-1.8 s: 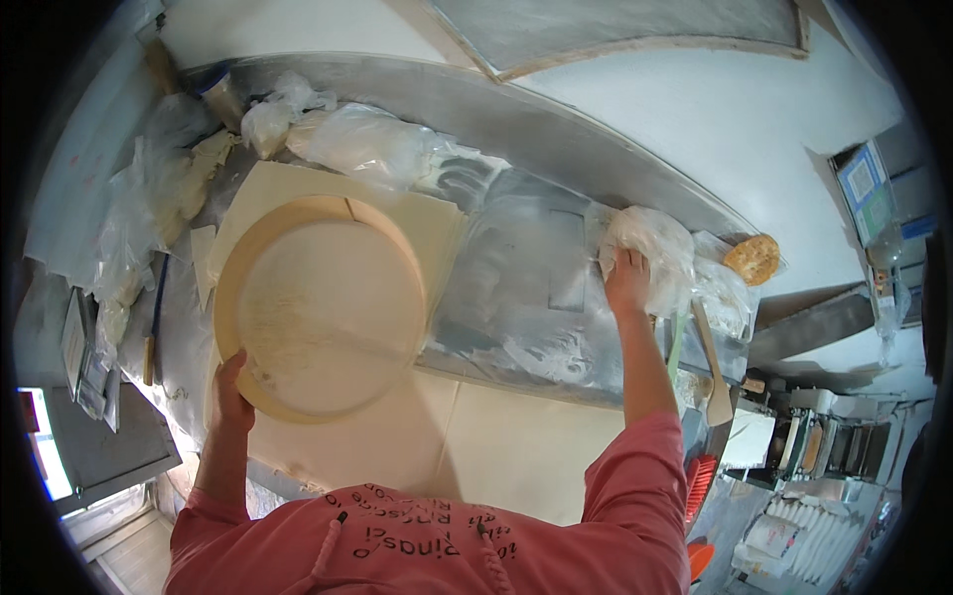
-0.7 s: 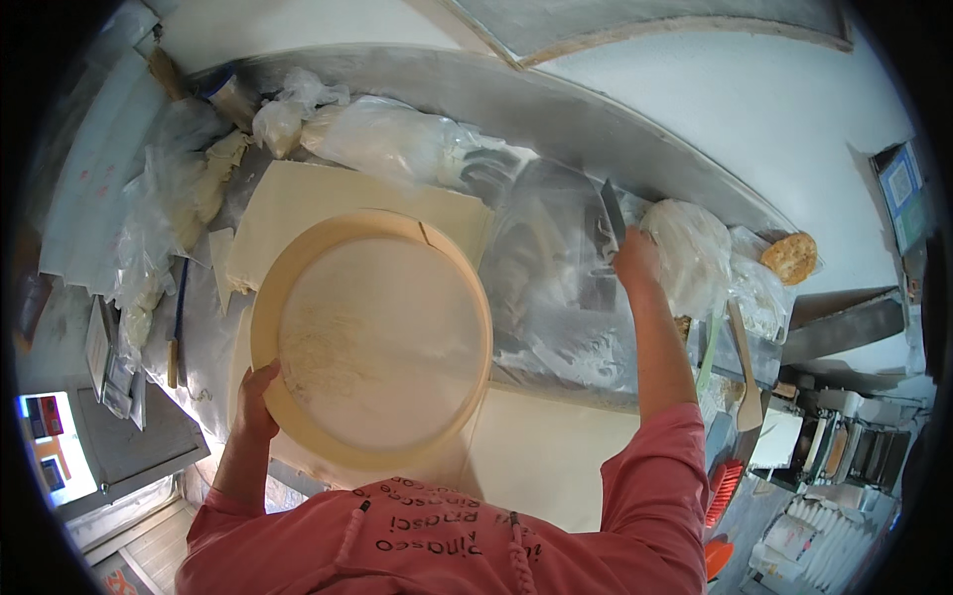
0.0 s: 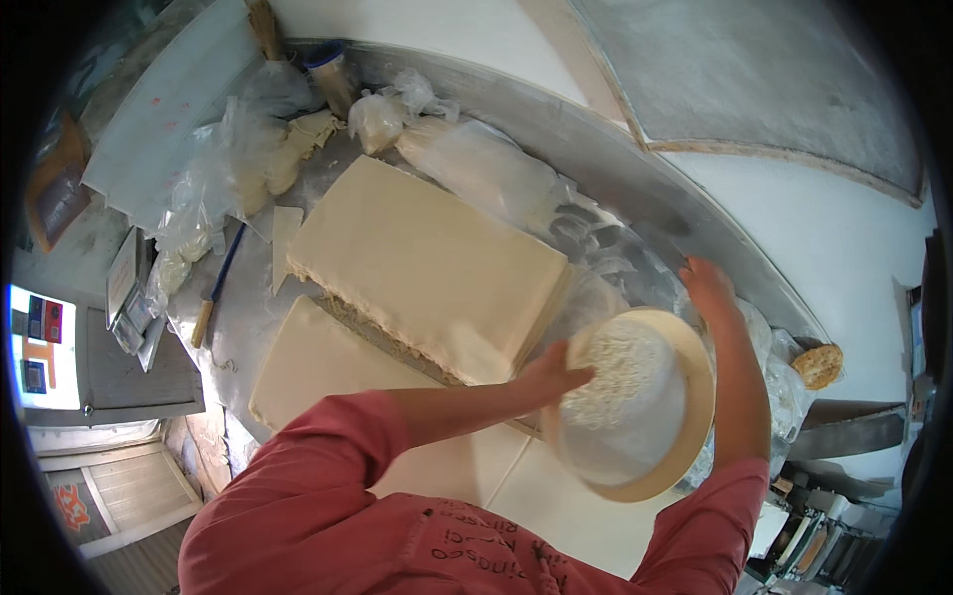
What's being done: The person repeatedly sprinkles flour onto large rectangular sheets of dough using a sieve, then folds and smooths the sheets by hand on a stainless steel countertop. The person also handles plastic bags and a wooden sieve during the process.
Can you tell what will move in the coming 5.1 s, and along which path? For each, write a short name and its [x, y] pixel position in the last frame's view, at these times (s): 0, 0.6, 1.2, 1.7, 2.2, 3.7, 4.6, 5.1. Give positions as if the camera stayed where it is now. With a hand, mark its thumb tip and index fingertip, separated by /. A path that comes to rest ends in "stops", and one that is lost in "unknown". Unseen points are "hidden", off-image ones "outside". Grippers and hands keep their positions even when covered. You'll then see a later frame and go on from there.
round wooden sieve: [628, 405] [624, 380] [624, 380] [624, 380] [624, 380] [624, 380] [605, 385] [394, 248]
flat metal dough scraper: [667, 256] [629, 226] [604, 230] [574, 223] [569, 194] [612, 234] [666, 245] [612, 288]
long clear plastic bag of dough: [479, 167] [474, 157] [472, 154] [469, 139] [430, 126] stops
left hand: [588, 370]/[573, 349] [508, 204]/[524, 194] [521, 215]/[534, 211] [504, 195]/[530, 192] [477, 163]/[498, 157] [553, 239]/[538, 231] [521, 319]/[532, 302] [313, 274]/[318, 265]
right hand: [684, 271]/[688, 269] [642, 248]/[637, 241] [639, 251]/[627, 239] [602, 241]/[588, 225] [593, 232]/[585, 214] [648, 264]/[644, 256] [674, 263]/[677, 263] [616, 292]/[619, 297]

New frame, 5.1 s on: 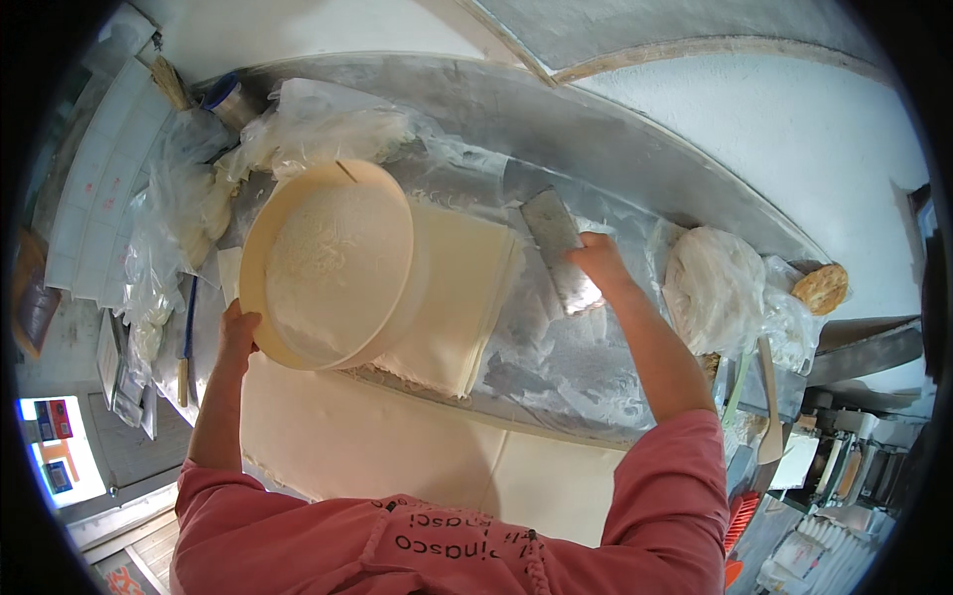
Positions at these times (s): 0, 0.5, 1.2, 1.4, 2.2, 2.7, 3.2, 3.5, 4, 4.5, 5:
round wooden sieve: [329, 265] [332, 268] [332, 268] [332, 268] [332, 268] [351, 264] [270, 412] [374, 437] [680, 523] [640, 488] [618, 269]
flat metal dough scraper: [560, 248] [547, 200] [657, 363] [647, 381] [420, 261] [604, 320] [604, 320] [604, 320] [604, 320] [604, 320] hidden
left hand: [256, 315]/[260, 304] [532, 396]/[514, 334] [581, 281]/[573, 234] [580, 274]/[577, 232] [375, 218]/[373, 190] [287, 321]/[291, 321] [174, 413]/[188, 389] [243, 427]/[256, 391] [632, 508]/[624, 459] [545, 518]/[545, 469] [390, 513]/[380, 482]
right hand: [570, 250]/[575, 254] [584, 233]/[572, 224] [662, 381]/[657, 379] [649, 388]/[647, 397] [452, 264]/[463, 279] [523, 305]/[550, 279] [342, 418]/[360, 393] [474, 479]/[483, 461] [667, 579]/[669, 560] [664, 551]/[665, 527] [659, 326]/[660, 329]

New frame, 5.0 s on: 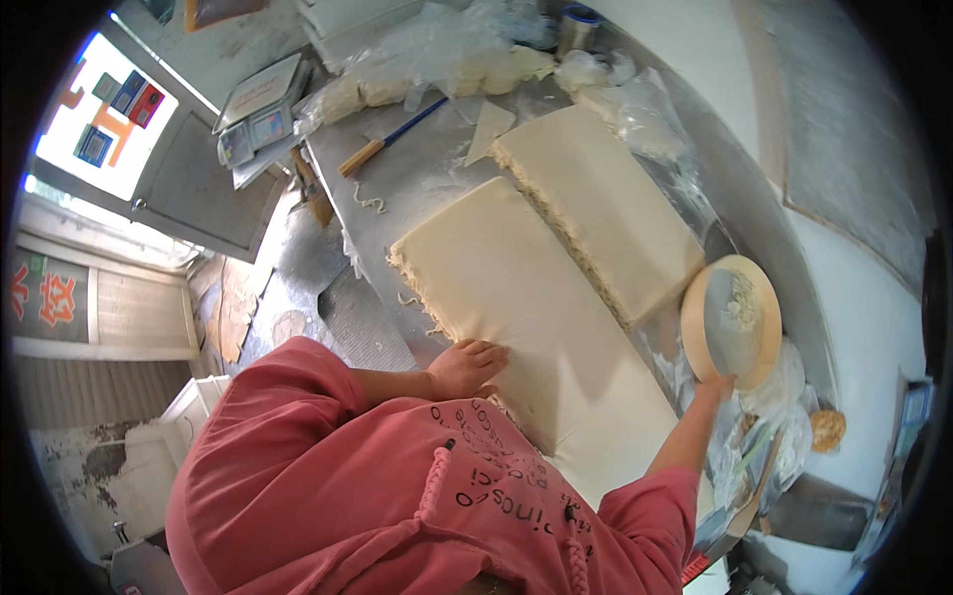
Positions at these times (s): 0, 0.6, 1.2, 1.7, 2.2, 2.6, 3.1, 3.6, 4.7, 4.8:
left hand: [497, 387]/[512, 355] [431, 319]/[433, 279] [490, 271]/[507, 235] [571, 458]/[610, 435] [626, 462]/[659, 439] [568, 454]/[602, 432] [507, 362]/[528, 326] [508, 340]/[528, 302] [598, 265]/[612, 234] [596, 266]/[609, 237]
right hand: [739, 370]/[731, 378] [495, 249]/[520, 217] [515, 325]/[548, 301] [687, 504]/[702, 509] [677, 499]/[701, 497] [650, 507]/[682, 503] [586, 402]/[622, 383] [574, 375]/[602, 350] [652, 312]/[659, 314] [658, 308]/[662, 309]

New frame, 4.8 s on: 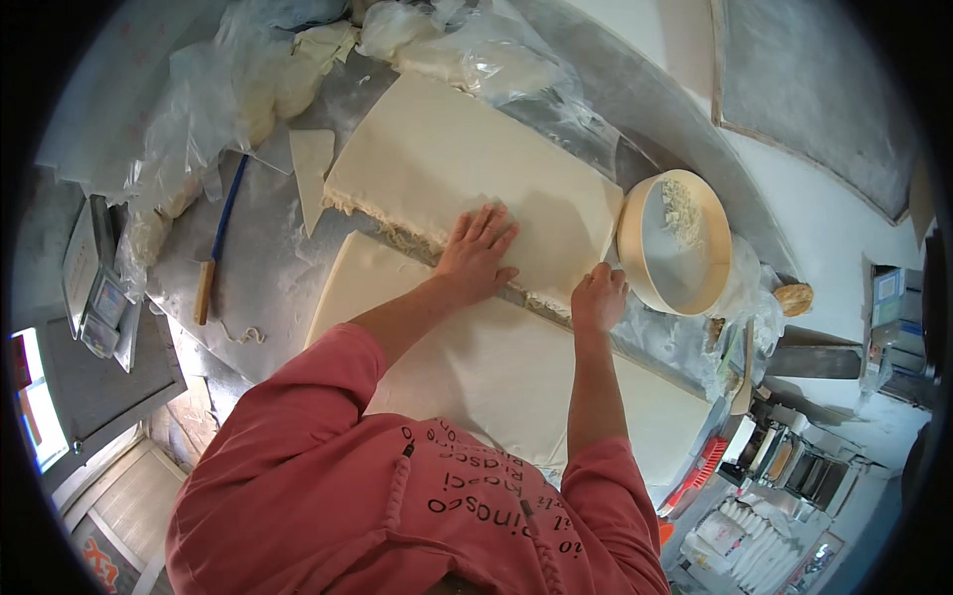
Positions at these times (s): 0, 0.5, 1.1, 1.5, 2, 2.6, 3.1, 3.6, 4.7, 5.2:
thin rectangular dough sheet: [476, 181] [465, 186] [442, 370] [433, 356] [414, 384] [412, 375] [406, 375] [376, 387] [553, 425] [542, 388]
left hand: [511, 268]/[512, 227] [494, 249]/[516, 274] [349, 335]/[354, 328] [339, 351]/[343, 342] [322, 372]/[331, 365] [334, 366]/[341, 369] [331, 368]/[338, 374] [326, 370]/[329, 377] [377, 287]/[364, 256] [486, 361]/[496, 333]
right hand: [593, 276]/[598, 276] [601, 208]/[608, 205] [604, 423]/[606, 424] [578, 403]/[582, 402] [572, 394]/[582, 390] [343, 361]/[344, 356] [344, 356]/[349, 353] [399, 312]/[398, 306] [674, 443]/[680, 436] [674, 460]/[676, 453]

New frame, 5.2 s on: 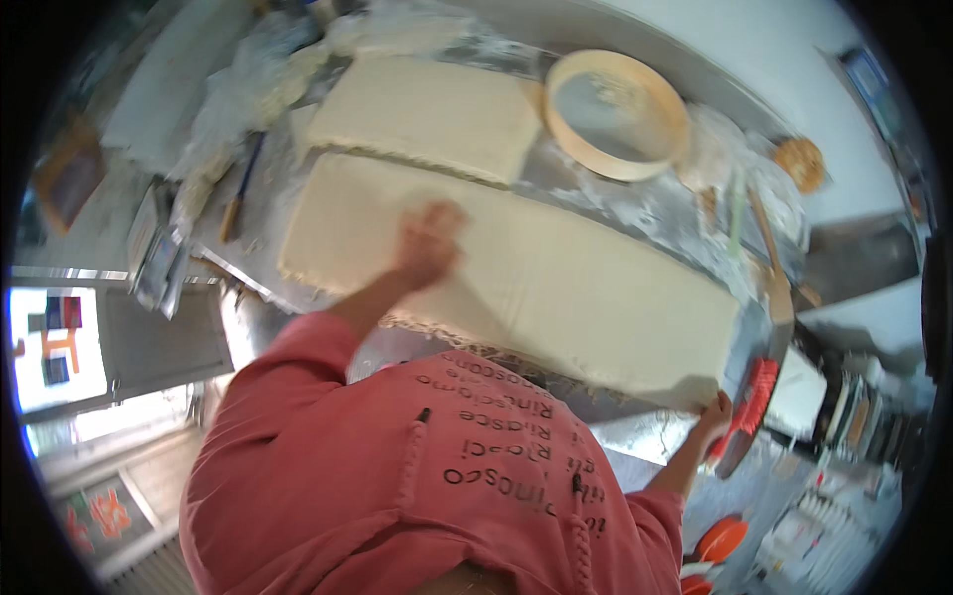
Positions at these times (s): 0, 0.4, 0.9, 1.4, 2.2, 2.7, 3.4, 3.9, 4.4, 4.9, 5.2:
round wooden sieve: [615, 115] [615, 115] [615, 115] [620, 118] [334, 224] [556, 290] [667, 345] [603, 125] stops
left hand: [440, 251]/[443, 220] [422, 323]/[418, 284] [366, 255]/[343, 226] [377, 220]/[353, 193] [217, 228]/[239, 216] [486, 211]/[503, 197] [581, 295]/[577, 251] [491, 300]/[501, 256] [473, 265]/[477, 223] [427, 261]/[417, 218] [326, 195]/[302, 175]
right hand: [715, 396]/[718, 387] [705, 364]/[714, 355] [666, 186]/[672, 198] [652, 154]/[642, 161] [416, 222]/[425, 218] [614, 363]/[616, 355] [700, 417]/[699, 405] [646, 178]/[651, 197] [697, 310]/[721, 301] [642, 297]/[662, 273] [587, 181]/[600, 160]

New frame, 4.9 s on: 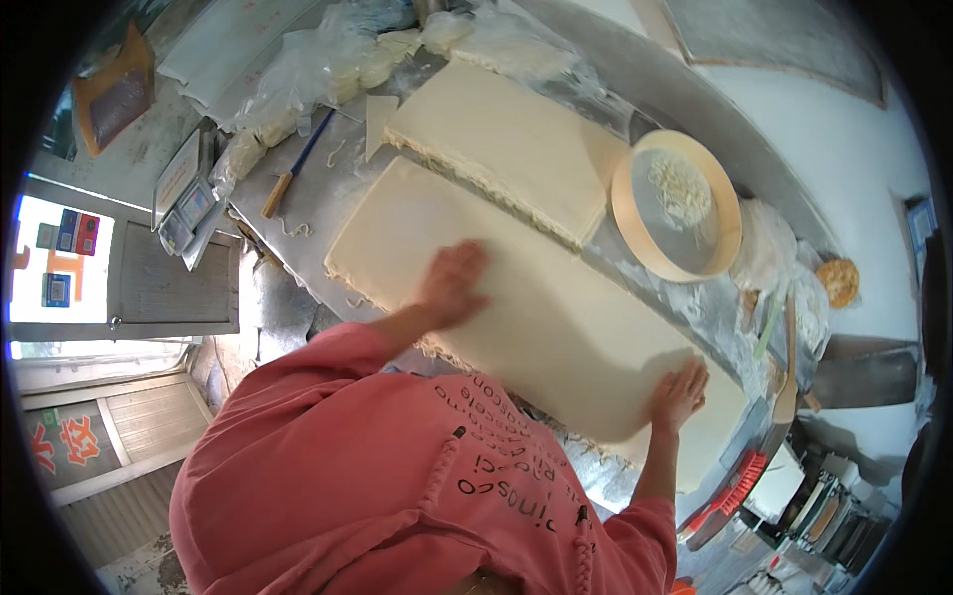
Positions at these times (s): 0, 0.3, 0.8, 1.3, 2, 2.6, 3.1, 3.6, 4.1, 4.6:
round wooden sieve: [676, 205] [678, 206] [677, 223] [688, 223] stops
thin rectangular dough sheet: [506, 146] [506, 146] [506, 146] [499, 137] [506, 109] [442, 262] [443, 260] [435, 252] [491, 285] [566, 337]
left hand: [485, 298]/[484, 253] [393, 199]/[372, 172] [385, 207]/[374, 179] [384, 218]/[374, 185] [398, 103]/[407, 106] [370, 268]/[377, 270] [350, 274]/[358, 271] [352, 271]/[355, 271] [423, 220]/[422, 188] [505, 295]/[517, 256]
right hand: [670, 376]/[694, 359] [653, 259]/[669, 242] [621, 234]/[639, 225] [599, 203]/[612, 209] [642, 142]/[647, 142] [575, 358]/[582, 364] [489, 304]/[493, 298] [459, 224]/[457, 229] [666, 357]/[660, 355] [708, 428]/[707, 423]

